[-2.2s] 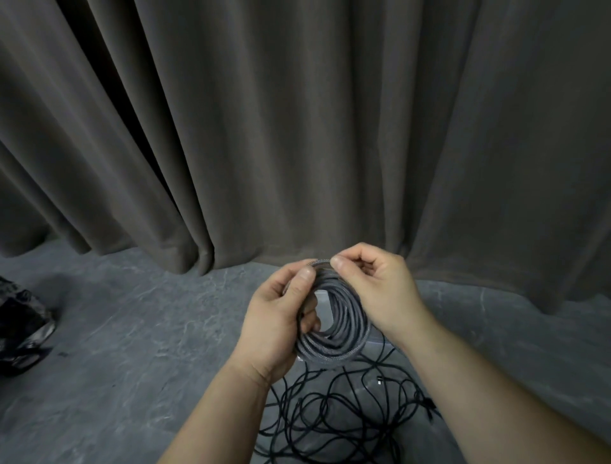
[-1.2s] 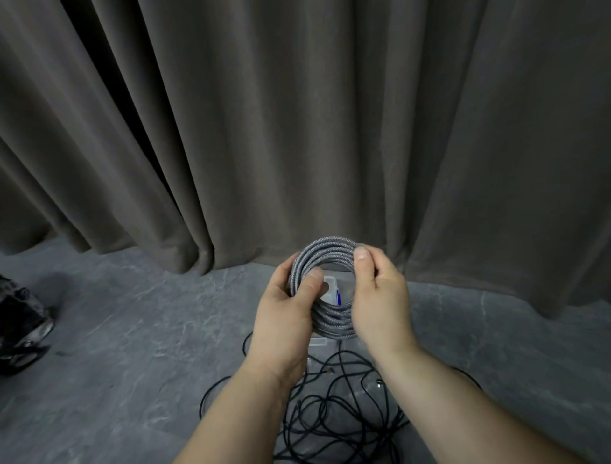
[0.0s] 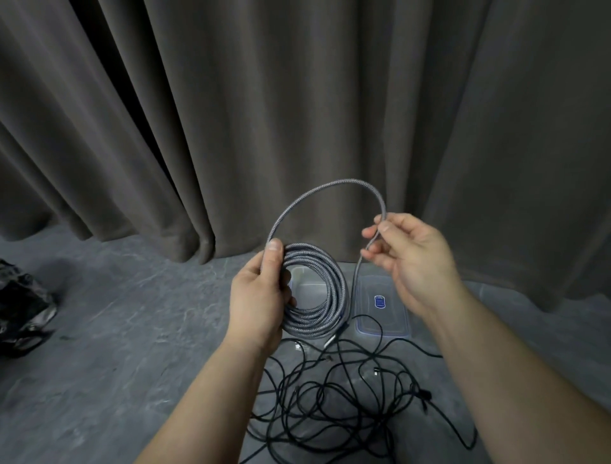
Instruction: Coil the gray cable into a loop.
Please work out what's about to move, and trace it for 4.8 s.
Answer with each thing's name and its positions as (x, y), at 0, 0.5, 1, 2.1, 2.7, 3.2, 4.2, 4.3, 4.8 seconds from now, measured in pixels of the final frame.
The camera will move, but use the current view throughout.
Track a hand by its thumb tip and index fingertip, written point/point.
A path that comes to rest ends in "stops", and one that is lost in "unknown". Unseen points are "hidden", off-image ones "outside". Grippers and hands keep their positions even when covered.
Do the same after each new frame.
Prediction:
gray braided cable: (312, 289) (315, 293) (316, 293) (341, 322) (310, 290) (302, 291) (295, 281) (292, 281) (288, 279)
left hand: (275, 239)/(286, 263) (285, 241)/(291, 267) (288, 242)/(292, 267) (347, 277)/(351, 278) (291, 247)/(300, 256) (285, 248)/(295, 261) (287, 250)/(275, 240) (285, 249)/(272, 239) (281, 246)/(262, 247)
right hand: (377, 223)/(373, 220) (370, 249)/(362, 244) (355, 253)/(345, 247) (357, 238)/(342, 248) (319, 279)/(322, 282) (309, 279)/(304, 272) (305, 307)/(315, 292) (318, 292)/(307, 285) (374, 228)/(369, 232)

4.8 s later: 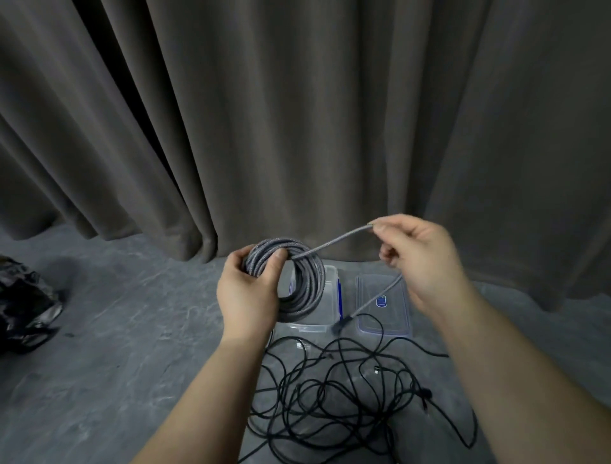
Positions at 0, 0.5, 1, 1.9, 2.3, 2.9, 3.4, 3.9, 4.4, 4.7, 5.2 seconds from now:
gray braided cable: (286, 276) (300, 283) (302, 286) (308, 280) (302, 273) (326, 284) (326, 297) (310, 282) (301, 275) (321, 286) (312, 279)
left hand: (280, 244)/(262, 245) (300, 252)/(287, 254) (297, 255)/(286, 259) (293, 241)/(294, 260) (287, 240)/(285, 259) (301, 256)/(312, 265) (296, 244)/(309, 253) (300, 249)/(297, 235) (281, 239)/(279, 230) (305, 248)/(303, 236) (297, 246)/(291, 232)
right hand: (372, 227)/(366, 231) (305, 279)/(314, 267) (330, 259)/(330, 267) (356, 231)/(342, 222) (313, 258)/(313, 231) (333, 259)/(321, 233) (316, 275)/(303, 244) (335, 267)/(328, 234) (382, 250)/(375, 258) (368, 233)/(370, 230) (341, 243)/(335, 235)

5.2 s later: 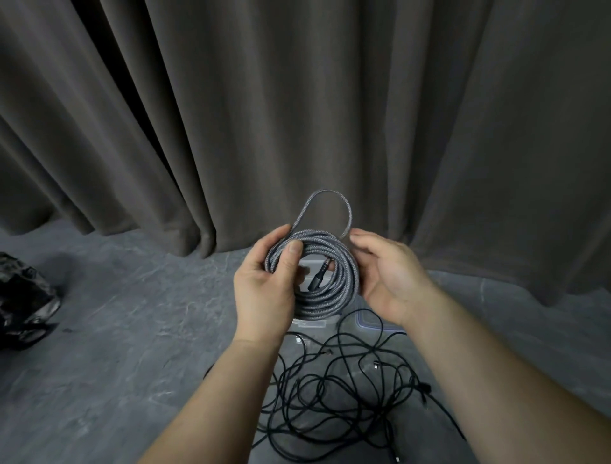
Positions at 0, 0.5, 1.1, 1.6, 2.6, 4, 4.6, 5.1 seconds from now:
gray braided cable: (313, 274) (308, 271) (298, 270) (288, 265) (286, 267) (288, 265) (309, 278) (319, 287)
left hand: (298, 240)/(292, 226) (289, 234)/(288, 225) (277, 237)/(273, 227) (272, 236)/(264, 225) (267, 239)/(259, 230) (270, 237)/(254, 228) (295, 244)/(288, 242) (317, 258)/(302, 257)
right hand: (343, 237)/(337, 229) (337, 242)/(338, 218) (310, 282)/(314, 261) (307, 304)/(291, 273) (368, 222)/(317, 268) (328, 253)/(316, 267) (318, 234)/(308, 244) (358, 237)/(358, 235)

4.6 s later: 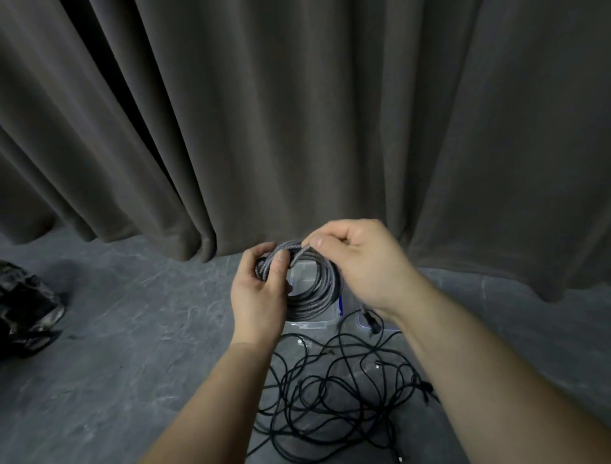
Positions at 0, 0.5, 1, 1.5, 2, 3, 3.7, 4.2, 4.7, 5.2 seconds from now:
gray braided cable: (301, 280) (311, 289) (306, 276) (322, 277) (324, 280) (323, 279) (314, 278) (315, 277) (323, 281) (317, 282)
left hand: (287, 247)/(281, 245) (309, 260)/(294, 260) (295, 246)/(288, 256) (294, 246)/(308, 259) (281, 246)/(295, 222) (304, 255)/(299, 248) (295, 254)/(288, 253) (309, 259)/(286, 255) (319, 275)/(303, 251) (306, 275)/(299, 253)
right hand: (308, 237)/(298, 247) (349, 238)/(349, 236) (320, 265)/(321, 220) (343, 256)/(319, 227) (338, 259)/(320, 227) (363, 238)/(358, 239) (334, 230)/(318, 259) (325, 283)/(314, 243) (327, 274)/(322, 237) (315, 298)/(314, 250)

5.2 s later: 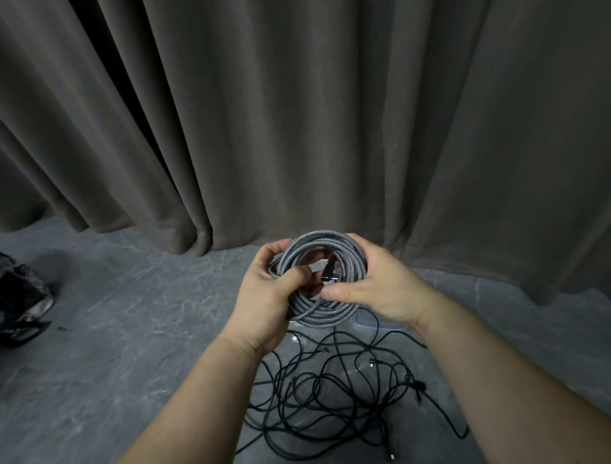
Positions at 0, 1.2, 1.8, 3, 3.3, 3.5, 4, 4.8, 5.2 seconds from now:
gray braided cable: (321, 278) (294, 272) (306, 279) (317, 265) (311, 257) (314, 251) (317, 252) (326, 254) (307, 253)
left hand: (310, 271)/(303, 248) (283, 256)/(277, 252) (296, 251)/(282, 233) (316, 257)/(311, 244) (322, 267)/(315, 245) (328, 268)/(314, 245) (289, 236)/(296, 249) (328, 267)/(326, 245) (324, 268)/(305, 229)
right hand: (319, 294)/(318, 246) (340, 247)/(342, 248) (316, 260)/(311, 266) (327, 239)/(324, 238) (337, 228)/(317, 243) (330, 226)/(335, 234) (313, 248)/(311, 248) (319, 244)/(326, 240) (318, 245)/(314, 246)

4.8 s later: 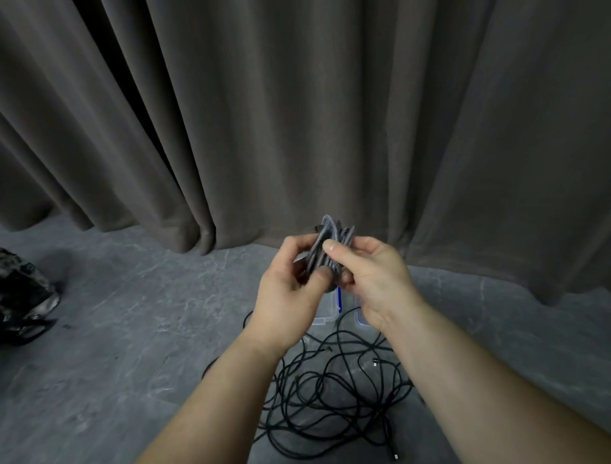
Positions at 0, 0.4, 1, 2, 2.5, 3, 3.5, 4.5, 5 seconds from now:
gray braided cable: (328, 253) (310, 251) (324, 279) (328, 286) (321, 284) (315, 262) (304, 259) (276, 271) (227, 305)
left hand: (331, 265)/(329, 243) (327, 267)/(308, 227) (319, 261)/(317, 239) (299, 248)/(313, 239) (301, 249)/(304, 240) (296, 243)/(293, 232) (280, 242)/(271, 231) (259, 274)/(246, 264) (216, 310)/(209, 306)
right hand: (322, 242)/(329, 239) (321, 244)/(317, 244) (326, 246)/(334, 218) (320, 256)/(327, 221) (323, 239)/(325, 226) (349, 223)/(332, 223) (295, 295)/(332, 210) (283, 309)/(308, 245) (242, 324)/(253, 289)

